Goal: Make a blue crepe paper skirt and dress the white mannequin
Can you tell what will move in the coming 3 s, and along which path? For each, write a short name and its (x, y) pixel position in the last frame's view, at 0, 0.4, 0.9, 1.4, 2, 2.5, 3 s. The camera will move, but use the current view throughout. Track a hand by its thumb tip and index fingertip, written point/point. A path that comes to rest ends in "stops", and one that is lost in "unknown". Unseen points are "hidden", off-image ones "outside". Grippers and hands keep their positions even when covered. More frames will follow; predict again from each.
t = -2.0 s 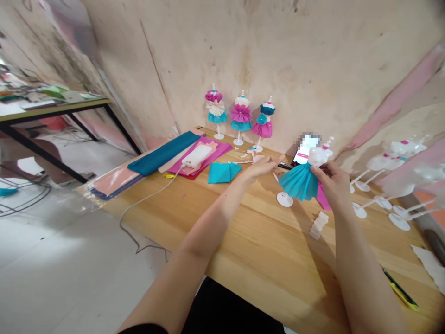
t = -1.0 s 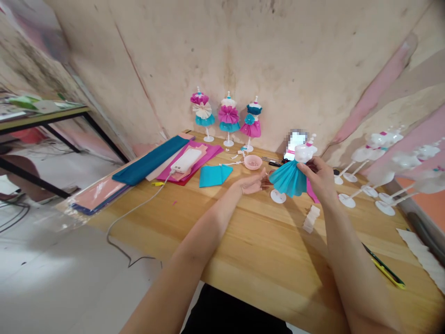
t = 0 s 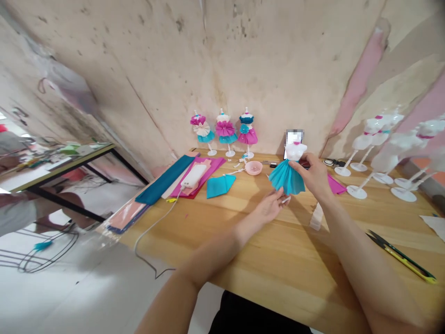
left hand: (283, 190)/(285, 191) (276, 190)/(274, 191) (281, 193)/(279, 192) (281, 195)/(279, 195) (284, 192)/(282, 193) (293, 203)/(288, 196) (293, 194)/(289, 191)

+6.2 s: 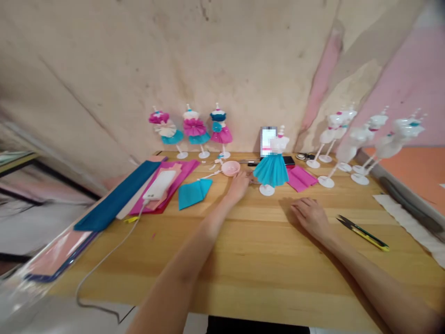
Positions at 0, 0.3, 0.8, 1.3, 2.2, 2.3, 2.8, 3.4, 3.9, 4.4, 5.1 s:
white mannequin with blue pleated paper skirt: (273, 165) (273, 165) (273, 165) (273, 165) (273, 165) (273, 165) (278, 164) (277, 163) (277, 163) (276, 163) (280, 177)
thin roll of white tape: hidden hidden (287, 211) (289, 211) (307, 205) (308, 199) (302, 172) (296, 171) (294, 170) (293, 169) (302, 180)
left hand: (256, 182)/(256, 179) (254, 183)/(254, 183) (280, 227)/(283, 224) (266, 215)/(265, 204) (281, 219)/(279, 217) (286, 211)/(283, 208) (277, 161)/(273, 163) (274, 157)/(270, 159) (273, 156)/(269, 159) (273, 155)/(269, 158) (281, 162)/(272, 164)
right hand: (296, 208)/(294, 209) (298, 209)/(294, 207) (286, 229)/(285, 228) (290, 230)/(281, 225) (297, 213)/(292, 209) (298, 206)/(296, 202) (289, 159)/(289, 161) (283, 153)/(287, 156) unknown

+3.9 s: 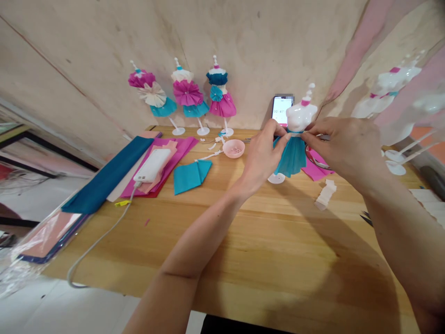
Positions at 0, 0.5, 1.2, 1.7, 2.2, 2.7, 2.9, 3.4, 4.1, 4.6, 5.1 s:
white mannequin with blue pleated paper skirt: (293, 144) (293, 145) (299, 164) (299, 165) (297, 171) (293, 173) (297, 154) (299, 153) (293, 156) (289, 160) (288, 164)
thin roll of white tape: (321, 156) (320, 155) (342, 174) (338, 172) (339, 172) (333, 175) (334, 167) (333, 171) (330, 183) (335, 170) (335, 169)
left hand: (291, 134)/(285, 138) (291, 133)/(285, 136) (313, 144)/(293, 146) (313, 149)/(295, 148) (315, 153)/(287, 143) (298, 153)/(282, 148) (302, 133)/(286, 135) (322, 156)/(299, 139) (307, 152)/(296, 143) (310, 152)/(288, 138) (309, 153)/(289, 142)

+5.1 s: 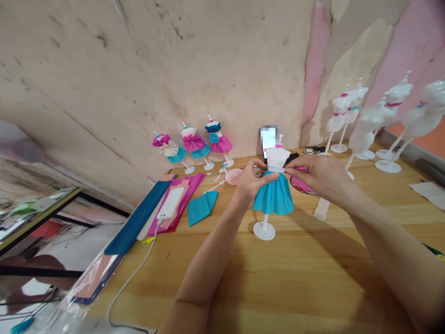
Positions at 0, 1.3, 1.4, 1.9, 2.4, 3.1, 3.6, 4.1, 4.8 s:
white mannequin with blue pleated paper skirt: (274, 184) (277, 181) (276, 182) (268, 184) (265, 182) (266, 187) (267, 190) (273, 186) (268, 178)
left hand: (278, 175)/(264, 168) (281, 182)/(278, 166) (279, 181)/(276, 167) (268, 181)/(269, 168) (263, 176)/(267, 169) (261, 182)/(268, 169) (261, 187)/(268, 173) (266, 176)/(271, 167) (271, 176)/(266, 166)
right hand: (289, 169)/(287, 171) (286, 173)/(289, 172) (286, 174)/(289, 175) (278, 179)/(277, 176) (280, 177)/(279, 177) (284, 176)/(276, 174) (284, 176)/(277, 174) (289, 171)/(285, 174) (285, 174)/(286, 177)

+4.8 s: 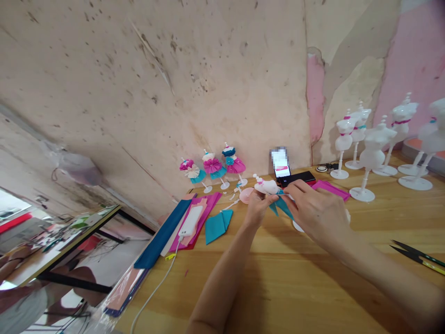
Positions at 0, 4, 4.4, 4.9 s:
white mannequin with blue pleated paper skirt: (275, 198) hidden (252, 199) (269, 215)
thin roll of white tape: hidden (298, 223) (300, 216) (279, 232)
right hand: (289, 194)/(292, 197) (288, 210)/(290, 206) (294, 206)/(291, 201) (269, 201)/(267, 198)

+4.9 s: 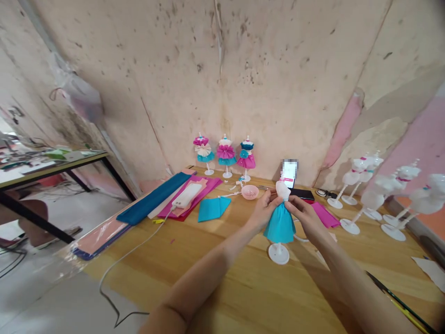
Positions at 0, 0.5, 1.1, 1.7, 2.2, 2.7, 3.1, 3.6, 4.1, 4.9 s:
left hand: (282, 197)/(283, 191) (288, 203)/(280, 183) (284, 202)/(275, 181) (283, 204)/(279, 187) (284, 203)/(276, 185) (284, 204)/(274, 187) (282, 203)/(273, 189) (282, 205)/(273, 193) (283, 204)/(274, 193) (284, 203)/(276, 196)
right hand: (287, 204)/(282, 201) (289, 202)/(288, 207) (287, 203)/(290, 211) (286, 203)/(292, 213) (289, 204)/(288, 210) (289, 203)/(290, 203) (290, 204)/(287, 201) stops

